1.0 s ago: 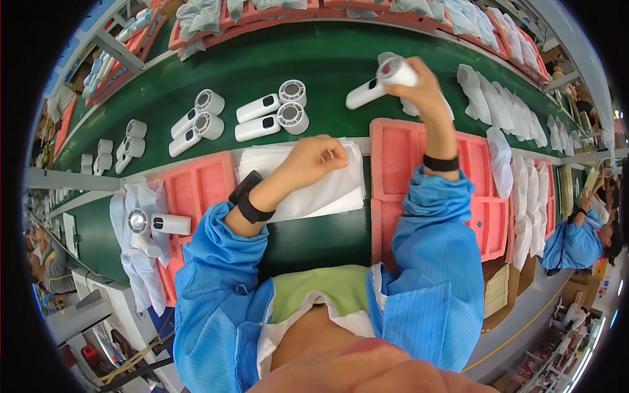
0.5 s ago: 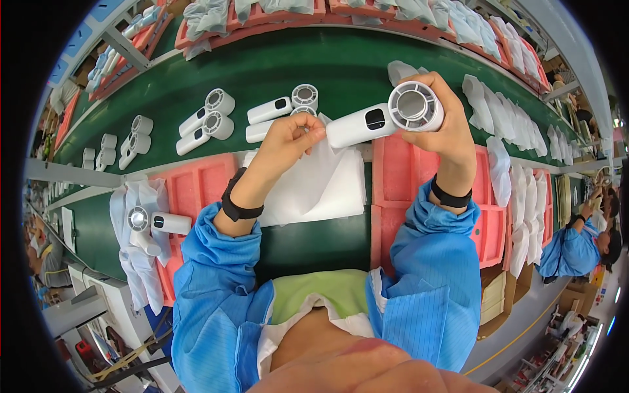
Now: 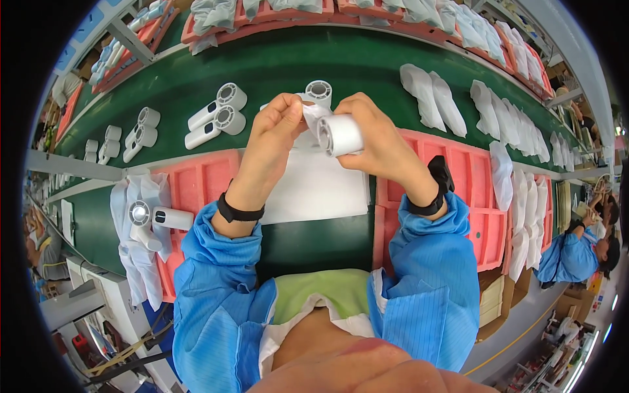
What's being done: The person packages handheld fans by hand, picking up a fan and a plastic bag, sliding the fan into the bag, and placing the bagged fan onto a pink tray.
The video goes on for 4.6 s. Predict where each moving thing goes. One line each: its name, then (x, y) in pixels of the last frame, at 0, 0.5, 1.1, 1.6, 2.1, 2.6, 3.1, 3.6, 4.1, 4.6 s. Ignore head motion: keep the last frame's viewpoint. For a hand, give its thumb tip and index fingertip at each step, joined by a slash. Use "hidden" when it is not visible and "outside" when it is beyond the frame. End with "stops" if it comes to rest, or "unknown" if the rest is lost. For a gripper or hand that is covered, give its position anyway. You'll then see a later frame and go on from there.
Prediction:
white handheld fan: (336, 132) (330, 137) (317, 140) (351, 110) (413, 67) (432, 94) stops
white handheld fan: (284, 129) (284, 129) (284, 129) (284, 129) (284, 129) (350, 121) (436, 100) (423, 132) (383, 113) (322, 131)
translucent white plastic bag: (313, 120) (319, 118) (317, 143) (351, 110) (413, 67) (432, 94) stops
translucent white plastic bag: (314, 187) (314, 187) (314, 187) (314, 187) (314, 187) (306, 179) (351, 159) (334, 129) (339, 98) (321, 132)
left hand: (303, 105)/(308, 106) (330, 165)/(340, 152) (325, 164)/(310, 107) (322, 138)/(302, 120) (359, 157)/(353, 146) (364, 188)/(358, 180) (349, 149)/(344, 147) (316, 119)/(317, 120) (346, 153)/(346, 147) (330, 143)/(330, 100)
right hand: (341, 155)/(337, 112) (338, 151)/(339, 97) (329, 157)/(334, 105) (339, 139)/(350, 118) (395, 96)/(408, 80) (354, 132)/(352, 105) (375, 117)/(382, 86) (371, 153)/(370, 103) (346, 145)/(348, 89) (328, 151)/(344, 96)

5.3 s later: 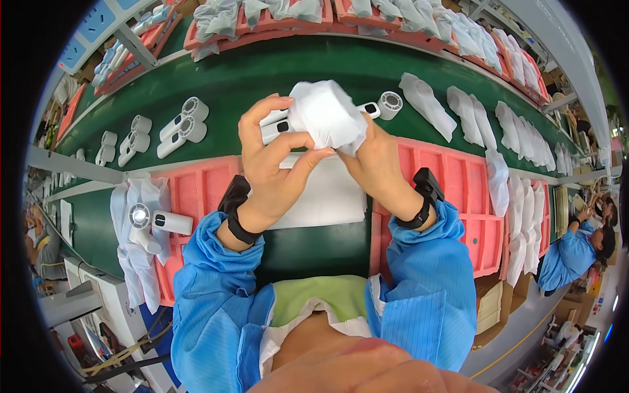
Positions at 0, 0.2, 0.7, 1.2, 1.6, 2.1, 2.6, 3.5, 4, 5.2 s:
white handheld fan: (327, 116) (334, 125) (354, 121) (408, 89) (407, 103) stops
white handheld fan: (379, 107) (379, 107) (379, 107) (379, 107) (391, 111) (384, 116) (298, 141) (302, 146) (296, 114) (386, 94)
translucent white plastic bag: (327, 116) (336, 128) (351, 123) (408, 89) (407, 103) stops
translucent white plastic bag: (322, 196) (322, 196) (322, 196) (322, 196) (309, 176) (310, 175) (269, 129) (269, 148) (292, 115) (393, 94)
left hand: (323, 144)/(306, 135) (312, 132)/(297, 125) (308, 118)/(301, 114) (357, 192)/(350, 184) (353, 185)/(349, 182) (335, 151)/(329, 153) (287, 119)/(289, 120) (324, 155)/(319, 114) (304, 137)/(283, 112) (344, 197)/(337, 186)
right hand: (334, 146)/(344, 118) (336, 157)/(344, 131) (366, 144)/(363, 121) (407, 101)/(408, 84) (407, 123)/(405, 101) (440, 138)/(436, 99) (326, 163)/(318, 120) (318, 168)/(329, 110) (326, 150)/(334, 113) (402, 111)/(412, 94)

